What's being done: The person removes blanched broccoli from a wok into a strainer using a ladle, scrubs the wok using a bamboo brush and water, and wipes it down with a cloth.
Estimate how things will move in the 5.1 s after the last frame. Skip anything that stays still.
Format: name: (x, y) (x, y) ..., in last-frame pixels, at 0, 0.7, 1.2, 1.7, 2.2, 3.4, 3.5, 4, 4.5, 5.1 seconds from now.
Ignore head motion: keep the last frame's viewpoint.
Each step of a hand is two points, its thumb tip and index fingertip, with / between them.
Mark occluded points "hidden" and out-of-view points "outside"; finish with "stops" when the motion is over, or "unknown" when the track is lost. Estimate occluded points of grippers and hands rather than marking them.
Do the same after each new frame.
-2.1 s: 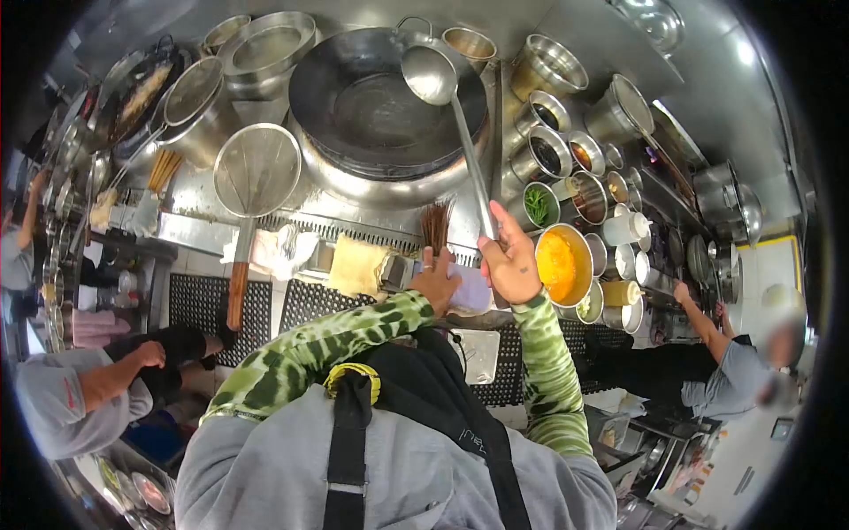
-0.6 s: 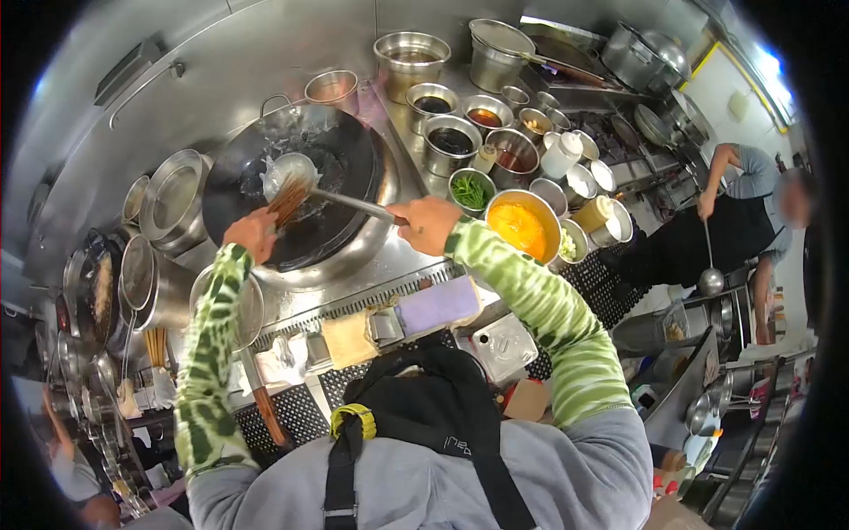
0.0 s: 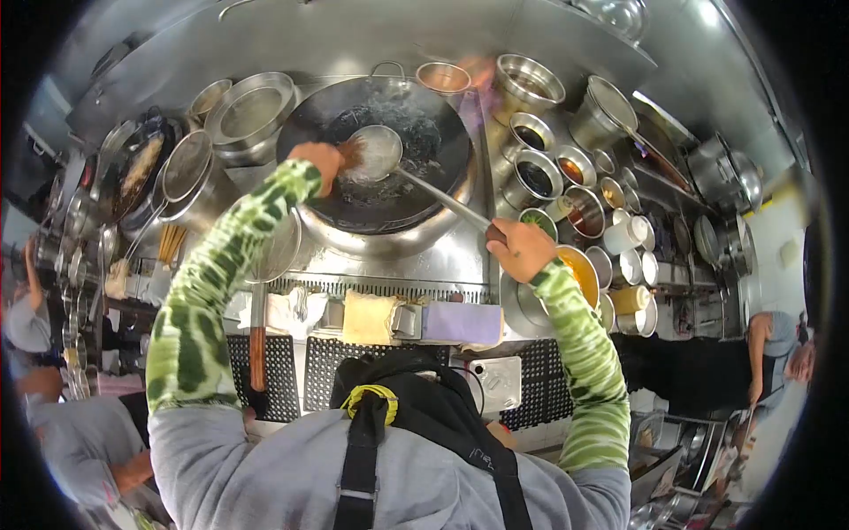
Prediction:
long steel ladle: (427, 189) (423, 195) (429, 189) (450, 176) (449, 196) (468, 306) (465, 314) stops
bamboo wok brush: (345, 155) (337, 141) (343, 141) (337, 152) (365, 135) (344, 199) (350, 209) (391, 185) (312, 157) (324, 114)
white cloth: (305, 311) (305, 311) (305, 311) (305, 311) (305, 311) (305, 311) (305, 311) (305, 311) (298, 295) (348, 234)
left hand: (328, 177)/(341, 163) (317, 174)/(333, 153) (332, 184)/(341, 168) (331, 162)/(332, 150) (348, 143)/(349, 134) (355, 213)/(331, 178) (366, 220)/(338, 180) (313, 324)/(295, 289) (301, 318)/(289, 297) (336, 213)/(365, 242)
right hand: (491, 245)/(497, 237) (501, 240)/(504, 234) (507, 220)/(511, 219) (541, 230)/(543, 220) (544, 250)/(550, 243) (464, 371)/(478, 361) (449, 336)/(463, 319) (428, 181)/(431, 167) (349, 163)/(348, 148) (337, 134)/(347, 134)

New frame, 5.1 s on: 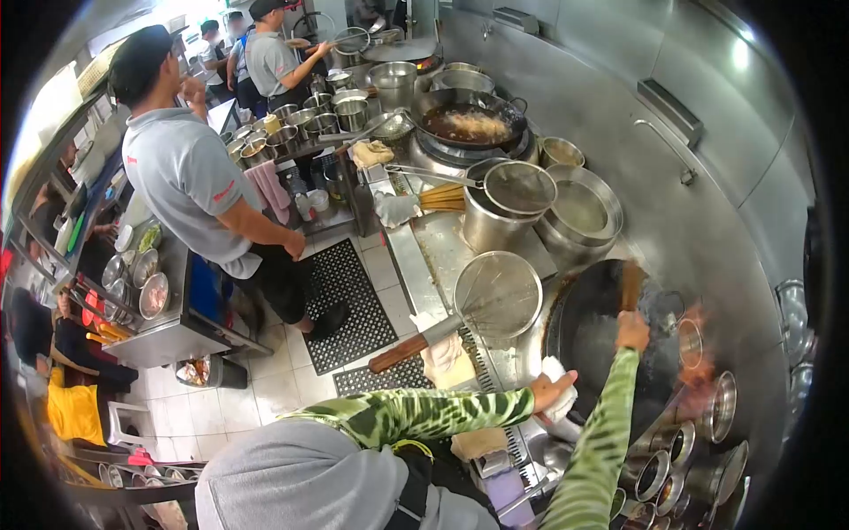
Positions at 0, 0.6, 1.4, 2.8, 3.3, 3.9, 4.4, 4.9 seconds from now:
bamboo wok brush: (630, 294) (586, 374) (595, 350) (634, 444) (637, 474) (640, 433) (621, 469) (536, 481)
large black wok: (616, 347) (612, 340) (617, 340) (616, 356) (627, 351) (657, 391) (617, 367) (620, 372)
white cloth: (558, 390) (560, 366) (558, 356) (544, 318) (580, 281) (606, 397) (555, 308) (540, 371)
left hand: (572, 372)/(559, 407) (568, 373)/(551, 375) (569, 374)/(553, 375) (553, 349)/(548, 348) (577, 312)/(576, 295) (570, 418)/(609, 364) (560, 348)/(561, 333) (559, 387)/(547, 384)
right hand: (622, 318)/(624, 324) (603, 387)/(611, 382) (602, 378)/(611, 365) (614, 469)/(631, 466) (614, 505)/(622, 502) (631, 452)/(633, 452) (605, 501)/(605, 491) (535, 502)/(528, 495)

